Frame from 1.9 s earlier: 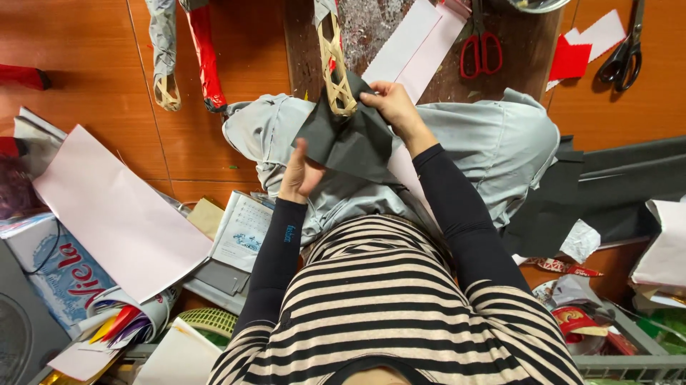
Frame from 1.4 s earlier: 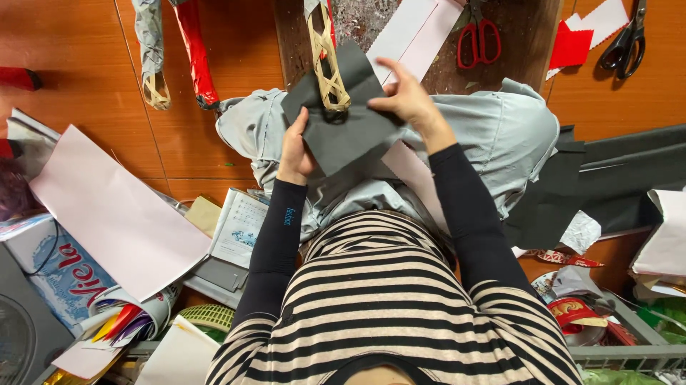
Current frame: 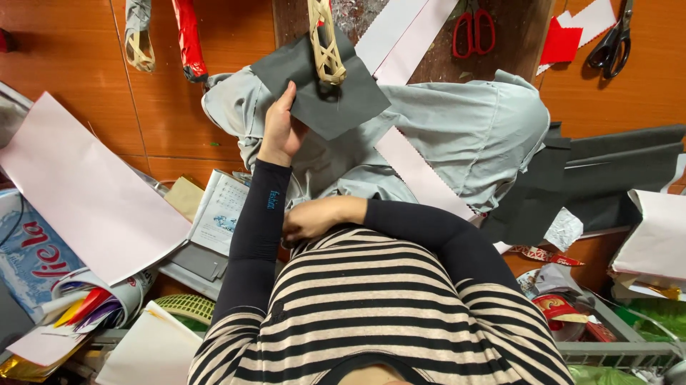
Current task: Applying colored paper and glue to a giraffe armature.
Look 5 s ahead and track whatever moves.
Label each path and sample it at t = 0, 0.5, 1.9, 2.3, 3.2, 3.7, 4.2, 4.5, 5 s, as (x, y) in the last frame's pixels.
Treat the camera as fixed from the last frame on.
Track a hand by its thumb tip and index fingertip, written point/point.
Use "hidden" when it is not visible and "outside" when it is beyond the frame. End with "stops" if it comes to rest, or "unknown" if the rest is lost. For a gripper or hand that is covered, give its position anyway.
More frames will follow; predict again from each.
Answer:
large black paper square: (322, 88) (324, 90) (313, 80) (319, 81) (313, 78) (314, 77) (329, 86) (340, 86) (343, 80)
bamboo giraffe armature: (322, 24) (322, 24) (322, 24) (322, 24) (322, 24) outside outside outside outside
left hand: (289, 82)/(306, 79) (290, 82)/(309, 78) (326, 97)/(323, 86) (323, 92)/(322, 85) (320, 86)/(319, 74) (320, 65)/(295, 51) (340, 59)/(294, 14) (337, 61)/(308, 12) (343, 66)/(337, 51)
right hand: (293, 238)/(284, 235) (313, 199)/(311, 195) (343, 69)/(347, 68) (377, 103)/(380, 59) (332, 68)/(343, 61) (326, 65)/(337, 63) (331, 63)/(335, 60) (385, 100)/(373, 87) (340, 89)/(342, 91)

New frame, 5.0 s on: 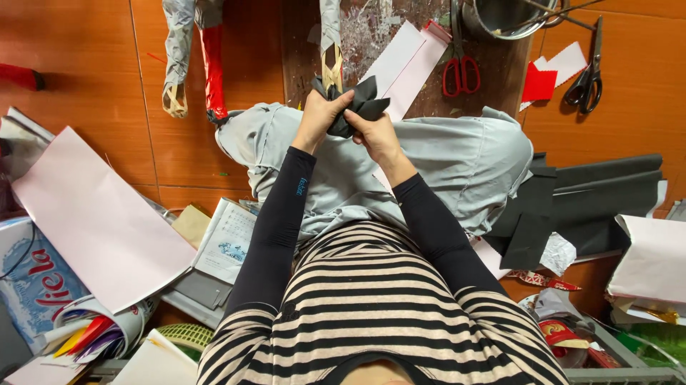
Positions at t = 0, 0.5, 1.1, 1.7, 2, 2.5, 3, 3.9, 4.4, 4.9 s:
large black paper square: (352, 105) (346, 107) (337, 108) (332, 108) (331, 113) (328, 117) (332, 115) (344, 98) (342, 114) (342, 114)
bamboo giraffe armature: (330, 30) (332, 29) (335, 26) (329, 14) outside outside outside outside outside outside
red paper strip with pale pink back: (384, 182) (384, 182) (384, 182) (401, 195) (401, 196) (520, 149) (537, 111) (460, 106) (409, 88) (410, 87)
left hand: (351, 93)/(346, 80) (346, 93)/(347, 81) (347, 96)/(349, 87) (341, 85)/(342, 91) (341, 88)/(342, 98) (341, 93)/(340, 101) (345, 93)/(342, 86) (330, 57)/(348, 66) (322, 88)/(326, 92) (318, 86)/(324, 94)
right hand: (348, 113)/(351, 115) (348, 114)/(352, 106) (346, 99)/(345, 89) (397, 190)/(403, 165) (404, 180)/(408, 176) (522, 113)/(521, 119) outside (371, 92)/(364, 65) (353, 113)/(345, 84) (370, 102)/(369, 98)

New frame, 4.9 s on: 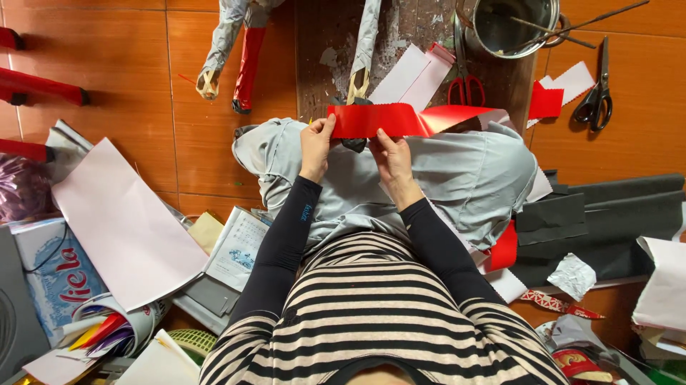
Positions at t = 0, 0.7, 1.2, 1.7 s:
left hand: (331, 116)/(337, 124) (338, 121)/(336, 107) (367, 125)/(351, 103) (355, 118)/(354, 105)
right hand: (381, 130)/(380, 126) (377, 127)/(375, 124) (376, 134)/(371, 143) (346, 98)/(341, 116)

